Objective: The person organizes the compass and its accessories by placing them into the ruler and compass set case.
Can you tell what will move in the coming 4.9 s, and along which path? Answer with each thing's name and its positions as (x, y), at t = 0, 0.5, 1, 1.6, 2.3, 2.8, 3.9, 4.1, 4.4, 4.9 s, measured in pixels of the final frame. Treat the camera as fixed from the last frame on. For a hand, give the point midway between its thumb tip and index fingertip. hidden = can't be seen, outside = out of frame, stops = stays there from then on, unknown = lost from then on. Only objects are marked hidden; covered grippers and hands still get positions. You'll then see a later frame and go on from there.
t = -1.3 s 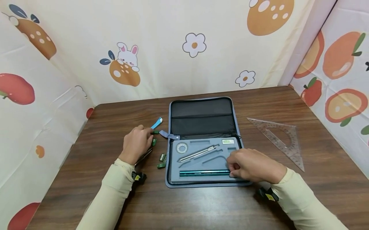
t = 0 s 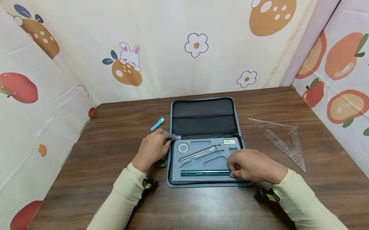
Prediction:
long green lead case: (172, 139) (186, 141) (195, 142) stops
blue utility knife: (157, 124) (157, 124) (157, 124) (157, 124) (157, 124) (157, 124) (155, 137) (154, 137) (155, 138) (164, 137)
left hand: (170, 140) (185, 142) (194, 142) (194, 144) (189, 143) (165, 135) (150, 140) (150, 142) (151, 145) (159, 143)

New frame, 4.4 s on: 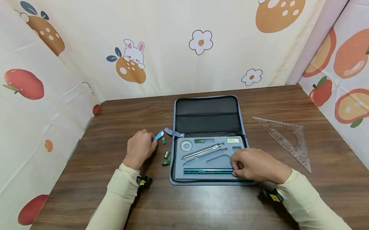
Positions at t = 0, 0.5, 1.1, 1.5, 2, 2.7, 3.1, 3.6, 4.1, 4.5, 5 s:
blue utility knife: (159, 135) (167, 135) (182, 136) (199, 146) (211, 156) (213, 160) (214, 153) (219, 155) (217, 160) stops
left hand: (154, 142) (163, 140) (176, 143) (192, 152) (204, 160) (207, 164) (207, 157) (206, 158) (204, 158) (203, 158) (200, 156)

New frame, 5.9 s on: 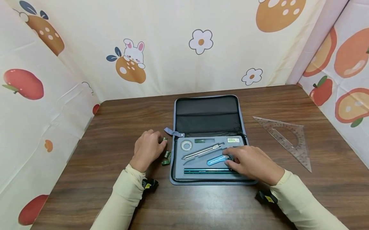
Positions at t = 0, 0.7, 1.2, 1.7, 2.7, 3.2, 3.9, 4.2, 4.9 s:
small green plastic box: (165, 139) (166, 140) (167, 141) (183, 144) (189, 145) (194, 145) (201, 144) (205, 142) (209, 141)
left hand: (163, 142) (161, 145) (161, 147) (177, 149) (188, 145) (196, 146) (202, 150) (207, 151) (210, 151)

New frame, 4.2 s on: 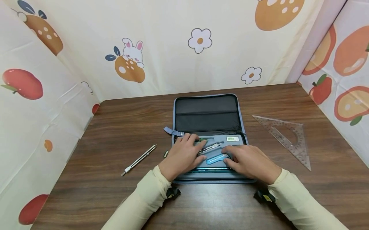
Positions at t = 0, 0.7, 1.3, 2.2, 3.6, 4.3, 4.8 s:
left hand: (207, 150) (210, 150) (211, 151) (213, 151) (204, 149) (166, 153) (164, 155)

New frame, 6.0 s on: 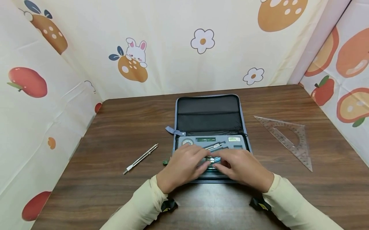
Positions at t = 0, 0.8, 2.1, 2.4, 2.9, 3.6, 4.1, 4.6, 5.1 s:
green pencil sharpener with metal blade: (210, 159) (230, 145) (237, 147) stops
green L-shaped compass attachment: (165, 162) (165, 162) (165, 162) (165, 162) (167, 159) (167, 154) (179, 149) (205, 153) (212, 156)
left hand: (210, 160) (206, 160) (167, 150) (164, 153) (166, 163) (166, 157) (179, 154) (205, 159) (212, 162)
right hand: (212, 162) (232, 148) (240, 147) (240, 147) (240, 147) (241, 147) (228, 152) (213, 163) (212, 162)

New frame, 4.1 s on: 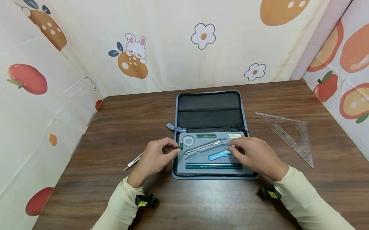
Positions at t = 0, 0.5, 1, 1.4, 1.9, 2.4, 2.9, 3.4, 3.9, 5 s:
green L-shaped compass attachment: (180, 146) (206, 150) (212, 154) (224, 146) (238, 148) (239, 153) stops
silver metal compass: (135, 161) (135, 161) (135, 161) (135, 161) (135, 161) (135, 161) (143, 154) (148, 149) (152, 145) (152, 139)
left hand: (180, 151) (206, 156) (212, 159) (207, 158) (188, 147) (178, 143) (165, 136) (150, 142) (151, 149) (152, 138)
right hand: (229, 149) (213, 160) (213, 160) (225, 150) (242, 148) (243, 155) (242, 156) (242, 157) (240, 155) (238, 151)

